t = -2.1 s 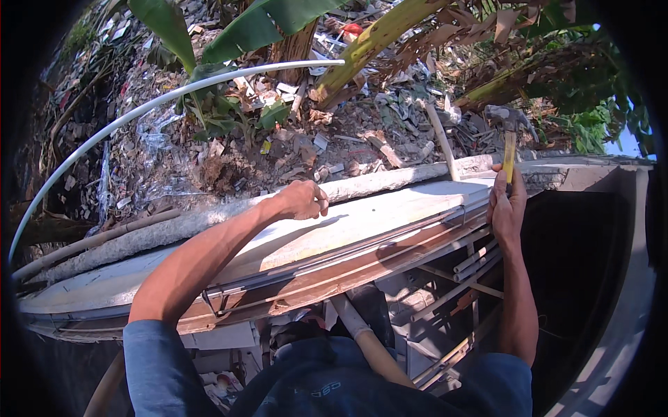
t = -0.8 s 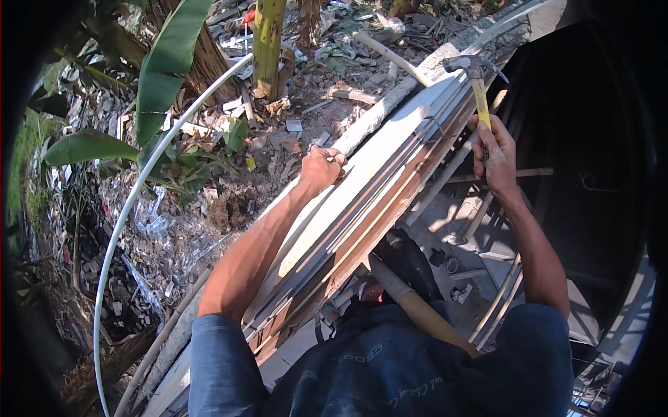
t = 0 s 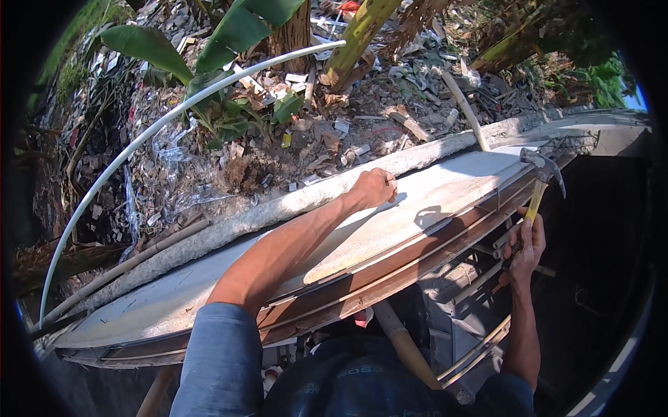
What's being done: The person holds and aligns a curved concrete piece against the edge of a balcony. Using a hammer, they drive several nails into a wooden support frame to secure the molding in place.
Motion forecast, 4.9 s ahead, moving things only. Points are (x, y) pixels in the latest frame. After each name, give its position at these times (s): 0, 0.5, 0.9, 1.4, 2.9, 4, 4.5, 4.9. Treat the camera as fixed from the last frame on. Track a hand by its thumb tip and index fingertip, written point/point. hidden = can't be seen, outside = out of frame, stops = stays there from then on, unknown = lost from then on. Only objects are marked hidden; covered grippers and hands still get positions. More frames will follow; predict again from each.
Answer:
yellow-handled claw hammer: (535, 200) (561, 144) (556, 366) hidden (437, 414) (358, 398) (340, 400) (327, 403)
left hand: (395, 184)/(393, 195) (377, 178)/(372, 181) (392, 263)/(392, 243) (411, 364)/(419, 363) outside outside/(482, 416) outside/(485, 411) outside/(495, 406)
right hand: (531, 218)/(520, 209) (553, 166)/(537, 150) unknown

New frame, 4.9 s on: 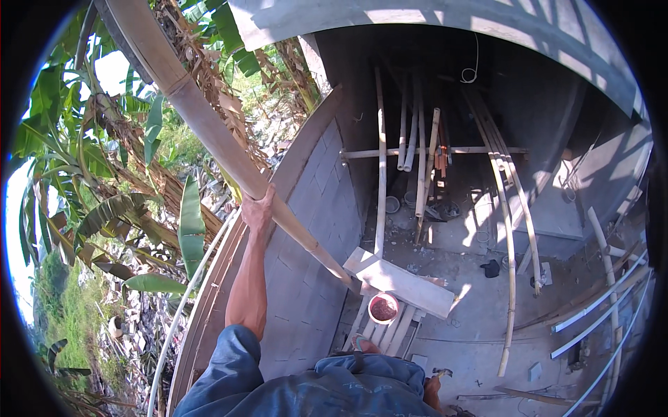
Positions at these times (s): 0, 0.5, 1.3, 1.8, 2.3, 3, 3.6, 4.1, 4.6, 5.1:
yellow-handled claw hammer: (439, 376) (433, 393) (450, 382) hidden hidden (447, 374) (452, 371) (445, 375) (439, 397) (433, 414)
left hand: (274, 186)/(254, 182) (275, 185)/(255, 182) (287, 218)/(278, 227) outside/(258, 397) outside/(277, 377) (329, 335)/(326, 334) (323, 346)/(329, 344) (341, 332)/(344, 332) (371, 320)/(372, 318) (375, 307)/(379, 305)
right hand: (436, 374)/(429, 376) (434, 382)/(428, 382) (443, 360)/(437, 362) (445, 370)/(439, 372) (440, 377)/(434, 379) (441, 374)/(436, 377) (449, 379)/(446, 381) (441, 382)/(439, 382) (435, 402)/(432, 404) outside

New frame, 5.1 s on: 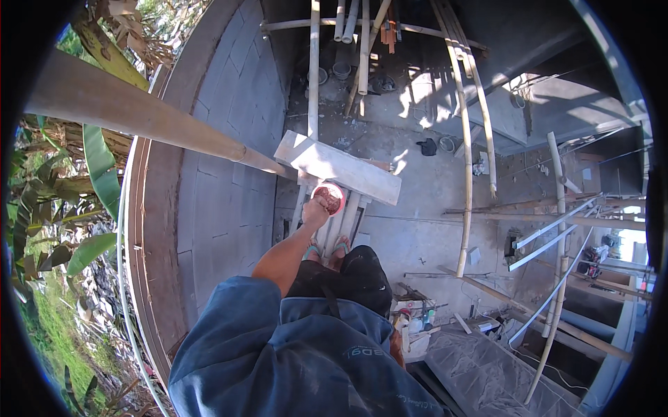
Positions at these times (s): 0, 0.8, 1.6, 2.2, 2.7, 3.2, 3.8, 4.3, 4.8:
yellow-handled claw hammer: (400, 318) (406, 244) (374, 226) (360, 204) (372, 177) (395, 122) (449, 76) (441, 135) (438, 165)
long cement-stained board: (338, 168) (338, 168) (338, 168) (341, 169) (368, 143) (390, 76) (391, 73) (378, 137) (383, 108)
left hand: (324, 209)/(327, 206) (237, 187)/(205, 199) (58, 203)/(52, 172) (47, 180)/(46, 145) (98, 190)/(93, 162) (161, 124)/(131, 143) (374, 110)/(335, 54) (448, 177)/(461, 166) (447, 144)/(449, 137)
right hand: (389, 326)/(386, 328) (400, 246)/(399, 253) (377, 222)/(373, 221) (369, 193)/(364, 193) (377, 163)/(377, 164) (393, 100)/(401, 99) (413, 103)/(431, 83) (431, 128)/(439, 124) (422, 172)/(429, 149)

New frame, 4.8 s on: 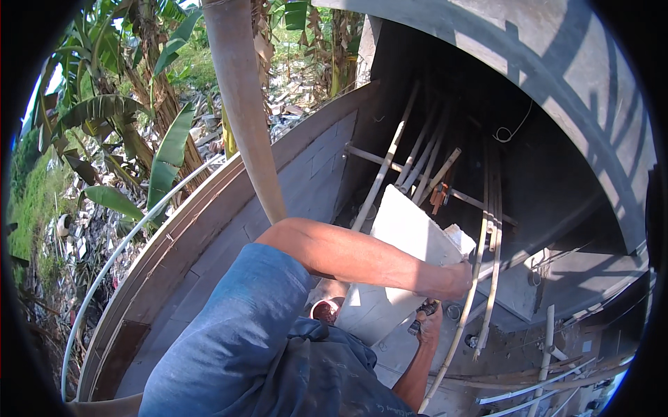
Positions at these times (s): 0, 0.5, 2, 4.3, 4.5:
yellow-handled claw hammer: (428, 309) (434, 333) (430, 282) (443, 290) (439, 269)
long cement-stained board: (402, 250) (423, 271) (403, 269) (416, 265) (410, 248)
left hand: (438, 289)/(442, 285) (452, 264)/(466, 260) (239, 86)/(194, 72) unknown
right hand: (414, 310)/(426, 295) (435, 318)/(433, 308) (421, 287)/(420, 289) (432, 295)/(437, 298) (428, 277)/(433, 279)

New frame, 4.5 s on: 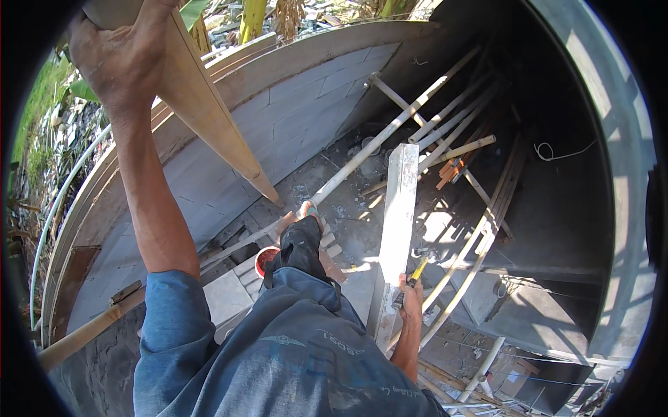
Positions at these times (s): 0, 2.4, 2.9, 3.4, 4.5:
yellow-handled claw hammer: (416, 273) outside outside outside (333, 12)
long cement-stained board: (395, 242) outside outside outside (326, 22)
right hand: (401, 276)/(405, 280) outside outside outside (349, 13)/(345, 15)

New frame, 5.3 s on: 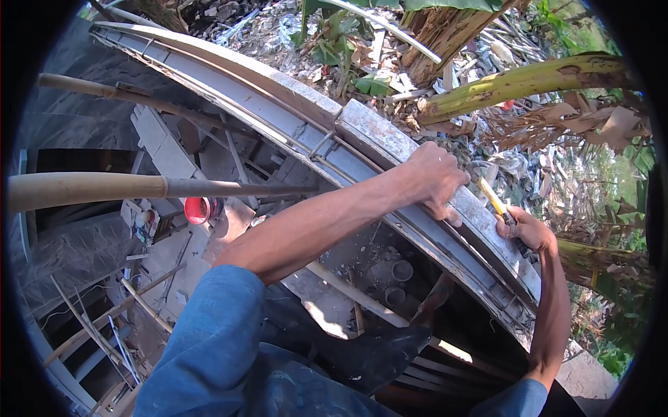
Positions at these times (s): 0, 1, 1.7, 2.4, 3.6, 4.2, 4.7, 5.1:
yellow-handled claw hammer: (492, 197) (586, 275) (539, 350) (547, 250) (513, 202) (527, 209) (496, 189) (492, 198)
long cement-stained board: (459, 200) (501, 251) (485, 233) (476, 222) (460, 209) (465, 207) (468, 210) (472, 216)
left hand: (454, 228)/(448, 183) (431, 222)/(439, 182) (430, 222)/(436, 185) (428, 220)/(437, 181) (436, 224)/(436, 184) (438, 220)/(440, 185) (450, 219)/(454, 195) (446, 222)/(449, 194)
right hand: (494, 230)/(491, 220) (571, 289)/(575, 289) (527, 353)/(515, 348) (539, 260)/(532, 260) (514, 219)/(511, 218) (525, 224)/(522, 224) (499, 201)/(499, 208) (488, 206)/(492, 215)

